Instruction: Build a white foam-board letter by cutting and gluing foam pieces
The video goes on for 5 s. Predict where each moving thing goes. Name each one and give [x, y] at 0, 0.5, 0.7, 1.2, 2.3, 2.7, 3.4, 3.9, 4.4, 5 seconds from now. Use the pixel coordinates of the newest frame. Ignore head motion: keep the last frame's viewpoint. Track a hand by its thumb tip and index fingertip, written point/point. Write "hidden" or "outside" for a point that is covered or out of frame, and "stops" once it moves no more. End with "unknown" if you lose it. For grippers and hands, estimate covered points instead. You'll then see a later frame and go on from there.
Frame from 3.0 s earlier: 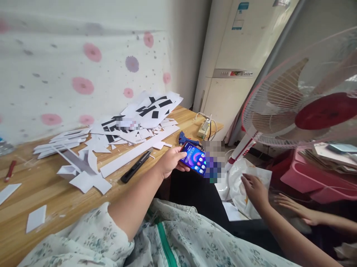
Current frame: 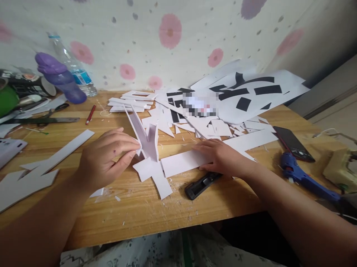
long white foam strip: [220, 151] [225, 145] [238, 139] [239, 138] [225, 142] stops
small white foam rectangle: [97, 193] [97, 193] [97, 193] [96, 185] [178, 189] [146, 170] [141, 173] stops
left hand: [134, 151]/[142, 152] [82, 139]/[84, 137] [89, 175]/[90, 167] [100, 197]/[91, 176] [139, 181]/[140, 160] [134, 157]/[137, 158] [138, 170]/[141, 174] stops
right hand: [202, 164]/[190, 149] [205, 154]/[197, 138] [213, 147]/[207, 128] [210, 149]/[200, 137] [180, 190]/[185, 189] [152, 168]/[143, 168] [149, 170]/[141, 169] stops

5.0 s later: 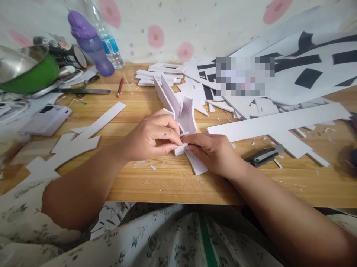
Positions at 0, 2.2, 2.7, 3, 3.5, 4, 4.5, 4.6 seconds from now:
small white foam rectangle: [181, 149] hidden hidden hidden [221, 127] [207, 132] stops
blue hot glue gun: [354, 159] [354, 159] outside outside outside [314, 196] [328, 203] [329, 203]

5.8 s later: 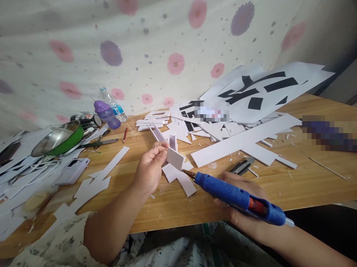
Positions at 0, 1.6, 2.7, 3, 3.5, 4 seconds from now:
small white foam rectangle: [175, 159] [168, 164] [172, 173] stops
blue hot glue gun: [240, 199] [321, 167] [261, 168] stops
left hand: [169, 150]/[170, 154] [171, 159]/[172, 162] [166, 169]/[167, 178] [166, 170]/[165, 178] [166, 171]/[165, 179] [166, 172]/[160, 180]
right hand: [217, 201]/[230, 209] [340, 175]/[322, 158] [176, 169]/[172, 170] stops

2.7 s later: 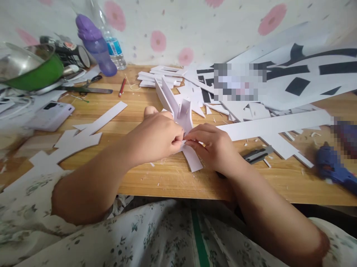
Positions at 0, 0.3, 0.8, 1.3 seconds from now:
left hand: [176, 138]/[175, 149] [175, 139]/[172, 149] [174, 141]/[171, 150] [175, 141]/[166, 150]

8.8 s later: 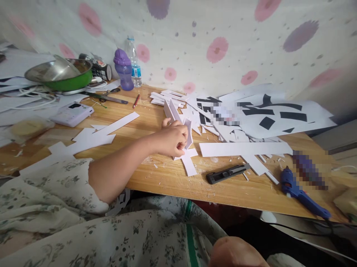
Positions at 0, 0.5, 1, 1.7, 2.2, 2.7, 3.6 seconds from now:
long white foam strip: [245, 149] [245, 149] [245, 149] [251, 145] [291, 133] [248, 222] [212, 202]
left hand: [182, 151]/[175, 151] [185, 127]/[180, 131] [186, 128]/[181, 132] [186, 129]/[184, 133] [198, 140]/[199, 134] [194, 135]/[197, 138] [185, 144]/[189, 149]

